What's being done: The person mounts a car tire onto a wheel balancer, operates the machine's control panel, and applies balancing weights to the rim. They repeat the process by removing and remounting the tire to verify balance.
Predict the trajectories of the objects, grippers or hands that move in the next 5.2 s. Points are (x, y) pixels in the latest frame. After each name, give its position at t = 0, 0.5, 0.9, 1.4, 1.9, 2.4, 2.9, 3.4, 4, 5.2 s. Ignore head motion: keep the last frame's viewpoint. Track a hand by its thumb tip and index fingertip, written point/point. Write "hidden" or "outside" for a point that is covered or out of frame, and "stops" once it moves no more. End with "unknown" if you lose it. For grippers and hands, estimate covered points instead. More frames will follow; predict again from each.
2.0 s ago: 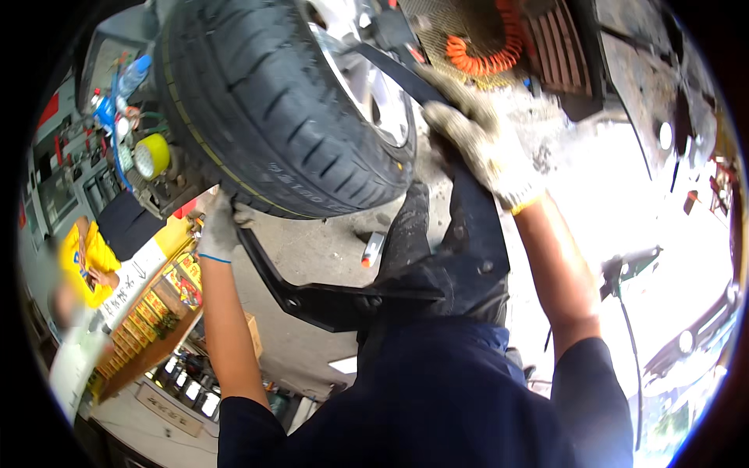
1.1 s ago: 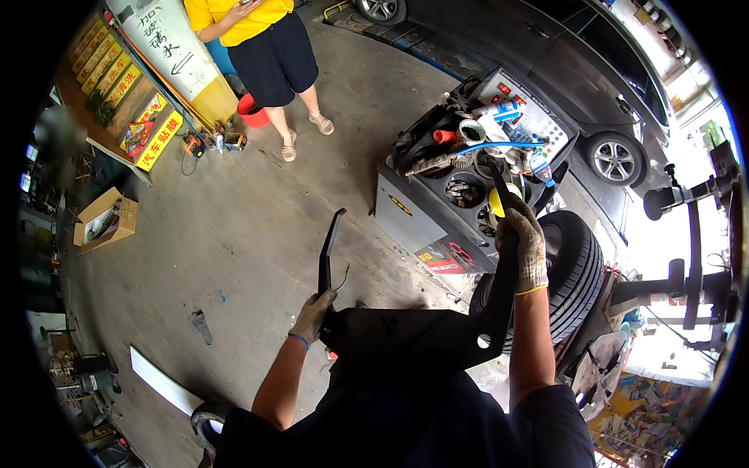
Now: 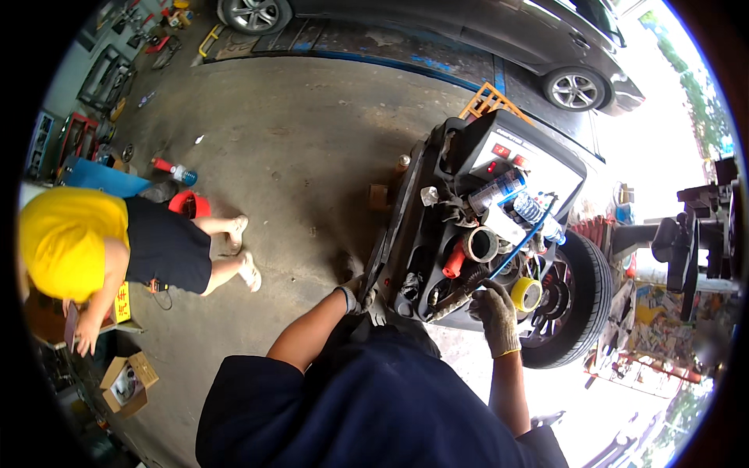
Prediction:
black rim width caliper: (394, 222) (398, 219) (392, 212) (402, 215) (417, 220) stops
blue air hose with inflator gauge: (513, 253) (513, 253) (513, 253) (529, 260) (523, 269) (520, 277) stops
blue and white spray can: (496, 191) (496, 191) (496, 191) (496, 191) (496, 191) (496, 191) (496, 191) (496, 191) (507, 184) (500, 210)
left hand: (373, 276)/(375, 287) (395, 252)/(399, 265) (380, 252)/(380, 266) (438, 317)/(428, 294) (451, 303)/(438, 291) (434, 281)/(418, 272) (424, 285)/(393, 259) (425, 286)/(393, 263) (499, 203)/(495, 168) (480, 213)/(484, 179)
right hand: (491, 290)/(485, 281) (485, 321)/(480, 313) (499, 298)/(506, 283) (508, 289)/(512, 265) (512, 281)/(512, 260) (551, 183)/(571, 184) stops

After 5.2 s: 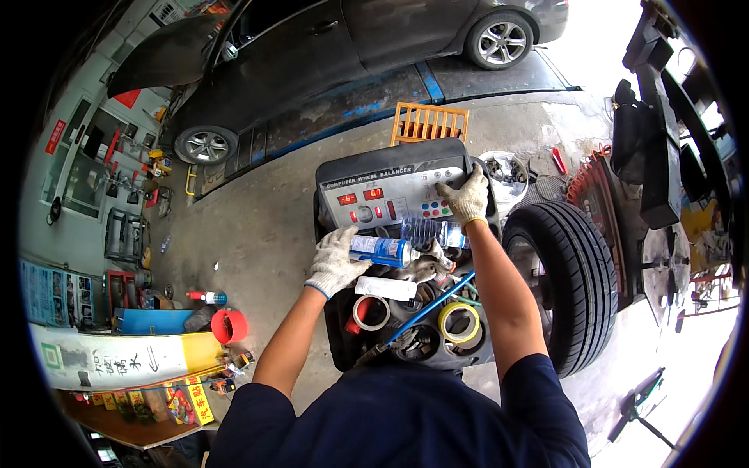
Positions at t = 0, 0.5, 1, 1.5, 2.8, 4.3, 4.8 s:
left hand: (365, 262)/(354, 229) (334, 301)/(324, 299) (334, 297)/(326, 296) (333, 296)/(324, 299) (430, 390)/(416, 381) (534, 363)/(525, 339) (534, 365)/(528, 341)
right hand: (441, 189)/(478, 166) (441, 187)/(479, 165) (459, 196)/(480, 172) (521, 310)/(531, 297) (456, 295)/(466, 279) (530, 341)/(542, 328) (519, 402)/(515, 389)

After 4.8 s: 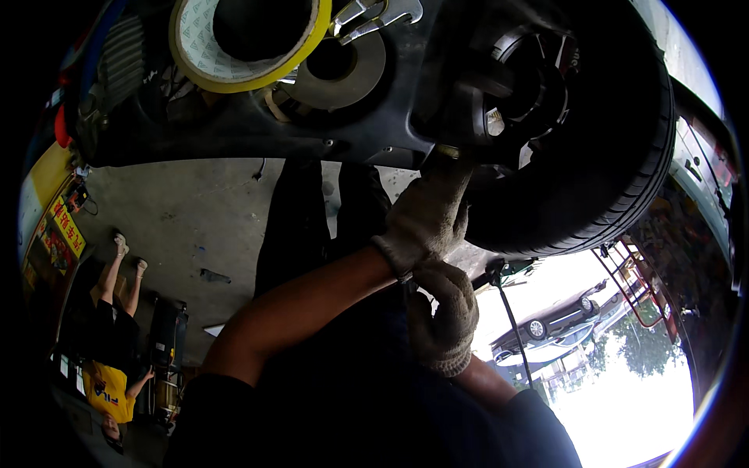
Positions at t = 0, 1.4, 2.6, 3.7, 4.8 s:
sliding gauge arm with yellow scale: (466, 154) (470, 157) (484, 174) (460, 152) (460, 159)
left hand: (460, 211)/(468, 159) (465, 214)/(475, 155) (485, 226)/(496, 166) (458, 210)/(469, 159) (459, 222)/(460, 170)
right hand: (419, 294)/(423, 271) (438, 291)/(440, 280) (455, 310)/(459, 299) (388, 231)/(400, 203) (370, 211)/(380, 181)

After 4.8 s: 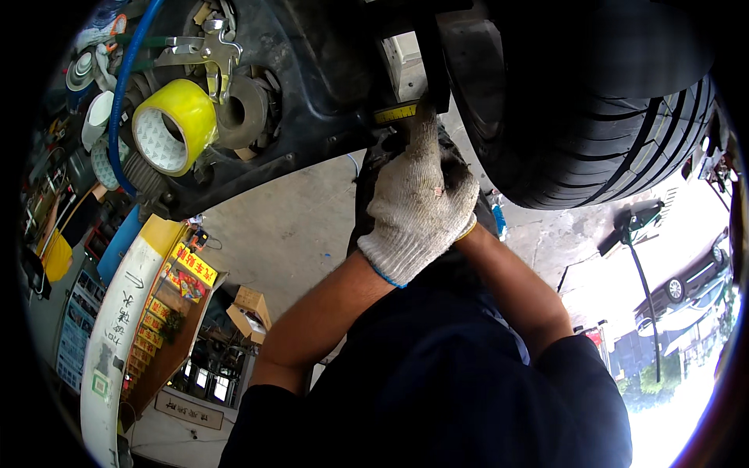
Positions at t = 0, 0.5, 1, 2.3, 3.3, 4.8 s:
sliding gauge arm with yellow scale: (431, 106) (421, 104) (440, 98) (454, 94) (458, 96) (444, 98)
left hand: (465, 176)/(436, 118) (459, 168)/(420, 110) (478, 166)/(427, 96) (499, 169)/(444, 91) (503, 173)/(450, 90) (482, 172)/(428, 96)
right hand: (396, 190)/(398, 157) (392, 193)/(393, 163) (430, 206)/(433, 184) (459, 234)/(454, 215) (444, 235)/(439, 213) (442, 237)/(440, 218)

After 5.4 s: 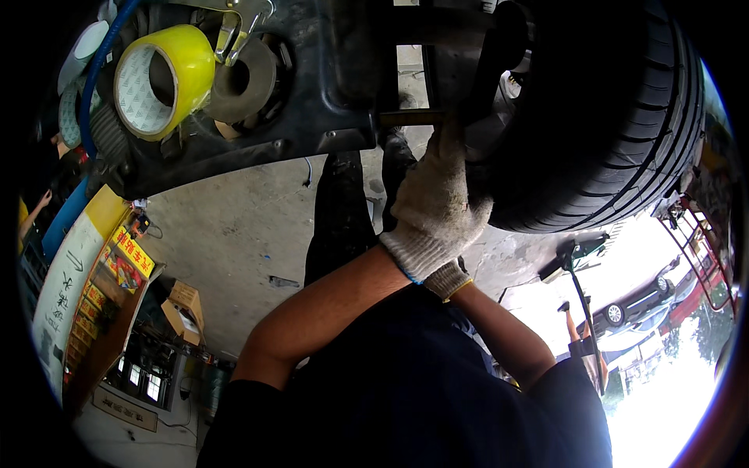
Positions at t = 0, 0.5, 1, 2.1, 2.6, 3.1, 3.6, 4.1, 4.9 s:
sliding gauge arm with yellow scale: (461, 117) (450, 115) (440, 115) (447, 116) (454, 115) (454, 116) (453, 113) (450, 114) (442, 113)
left hand: (478, 191)/(452, 111) (471, 188)/(452, 116) (464, 187)/(446, 131) (476, 192)/(456, 121) (475, 190)/(462, 120) (474, 193)/(460, 121) (477, 192)/(451, 115) (473, 192)/(454, 127) (466, 179)/(436, 104)
right hand: (403, 245)/(394, 228) (370, 222)/(368, 196) (352, 210)/(354, 182) (387, 221)/(393, 195) (372, 225)/(377, 198) (360, 223)/(364, 197) (388, 225)/(392, 201) (410, 215)/(413, 193) (407, 233)/(404, 212)

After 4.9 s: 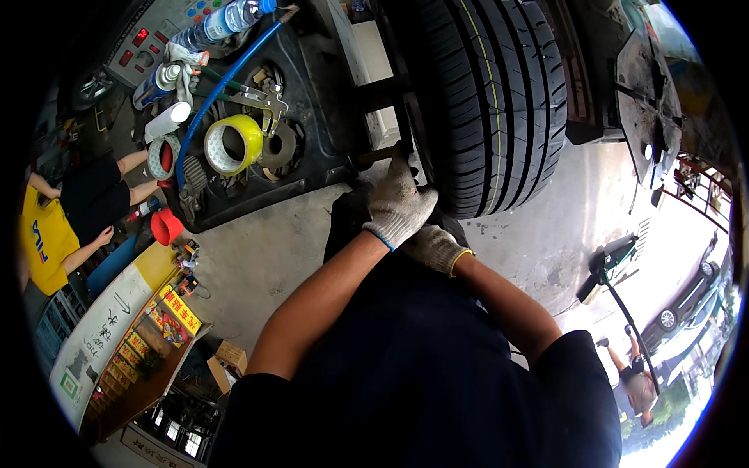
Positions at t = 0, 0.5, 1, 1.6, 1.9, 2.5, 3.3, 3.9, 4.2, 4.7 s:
sliding gauge arm with yellow scale: (403, 149) (373, 128) hidden hidden hidden hidden hidden hidden hidden hidden
left hand: (431, 189)/(398, 143) (393, 167)/(378, 156) (185, 192)/(178, 181) (173, 163)/(176, 163) (173, 161)/(175, 161) (175, 160)/(180, 166) (173, 160)/(174, 159) stops
right hand: (405, 244)/(403, 231) (382, 222)/(390, 203) (255, 43)/(261, 0) outside outside outside outside outside outside outside

